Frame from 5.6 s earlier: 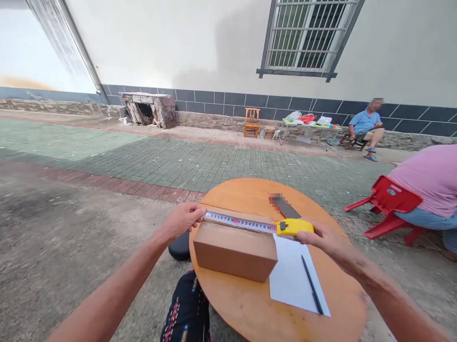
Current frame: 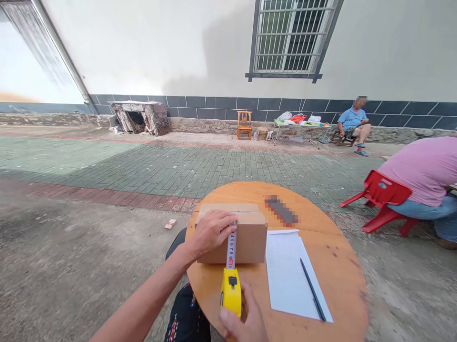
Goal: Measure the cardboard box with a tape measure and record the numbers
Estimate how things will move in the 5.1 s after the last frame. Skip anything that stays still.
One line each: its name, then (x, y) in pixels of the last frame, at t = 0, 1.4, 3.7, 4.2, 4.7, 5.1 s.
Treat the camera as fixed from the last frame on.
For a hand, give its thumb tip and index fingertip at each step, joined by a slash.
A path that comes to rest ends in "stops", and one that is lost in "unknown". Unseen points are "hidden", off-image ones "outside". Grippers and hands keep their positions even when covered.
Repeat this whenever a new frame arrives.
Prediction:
yellow tape measure: (231, 292) (250, 264) (231, 224) stops
black pen: (313, 290) (313, 290) (313, 290) (313, 290) (328, 298) (358, 332)
left hand: (234, 226)/(238, 223) (236, 197)/(235, 195) unknown

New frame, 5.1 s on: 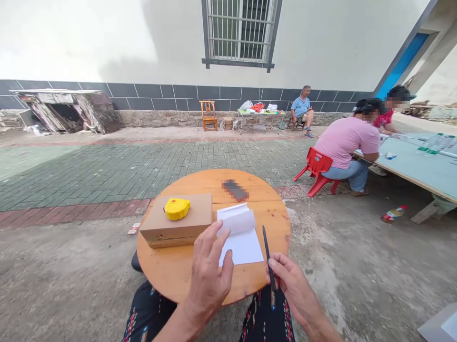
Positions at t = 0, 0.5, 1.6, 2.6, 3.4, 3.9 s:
black pen: (268, 258) (279, 267) (288, 254) (275, 240) (268, 242) (267, 241)
left hand: (223, 252)/(229, 233) (235, 262)/(238, 265) (233, 256)/(234, 265) (240, 264)/(248, 262) (244, 263)/(253, 257) (244, 263)/(253, 257)
right hand: (269, 257)/(268, 268) (282, 263)/(276, 257) (281, 253)/(282, 249) (263, 231)/(259, 234) (253, 236)/(252, 240) (253, 235)/(251, 239)

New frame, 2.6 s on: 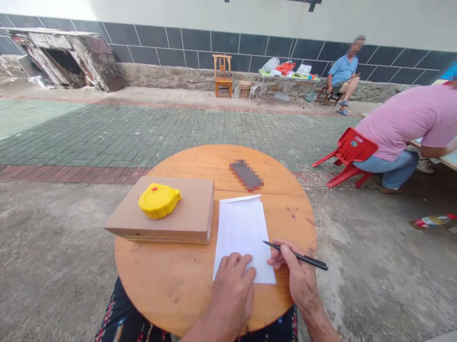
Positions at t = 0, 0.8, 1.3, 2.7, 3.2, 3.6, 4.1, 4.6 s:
black pen: (296, 256) (284, 256) (283, 255) (285, 256) stops
left hand: (244, 279)/(255, 280) (248, 280)/(262, 274) stops
right hand: (281, 245)/(274, 244) (266, 247)/(263, 251) (266, 246)/(262, 250) (267, 247)/(263, 250) stops

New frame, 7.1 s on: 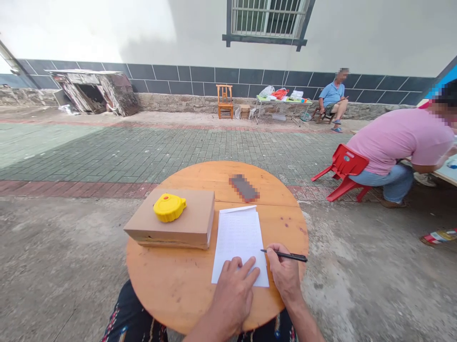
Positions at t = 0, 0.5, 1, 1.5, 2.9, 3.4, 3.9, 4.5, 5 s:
black pen: (285, 255) (283, 255) (281, 255) (281, 254) (279, 248) (282, 247) (281, 249) (277, 251) (252, 254)
left hand: (247, 282)/(259, 274) (247, 284)/(260, 275) (248, 285)/(259, 275) (248, 286)/(259, 277) (249, 288)/(258, 279) (243, 300)/(254, 298) (213, 296)/(228, 288) (223, 295)/(230, 279) (225, 296)/(228, 284)
right hand: (269, 248)/(268, 254) (267, 247)/(265, 254) (265, 248)/(264, 254) (265, 249)/(265, 255) (271, 243)/(267, 235) (273, 242)/(270, 235) (271, 243)/(270, 235) (270, 246)/(269, 236) (269, 253)/(254, 239)

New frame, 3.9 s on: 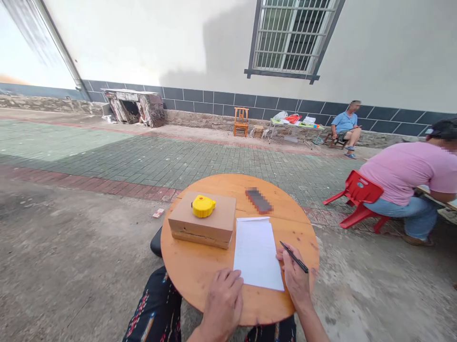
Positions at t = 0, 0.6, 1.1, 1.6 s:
black pen: (294, 257) (291, 259) (266, 260) (266, 260)
left hand: (233, 288)/(246, 284) (241, 289)/(248, 276) stops
right hand: (285, 250)/(283, 245) (284, 254)/(283, 246) (283, 261)/(267, 247) (274, 261)/(272, 251)

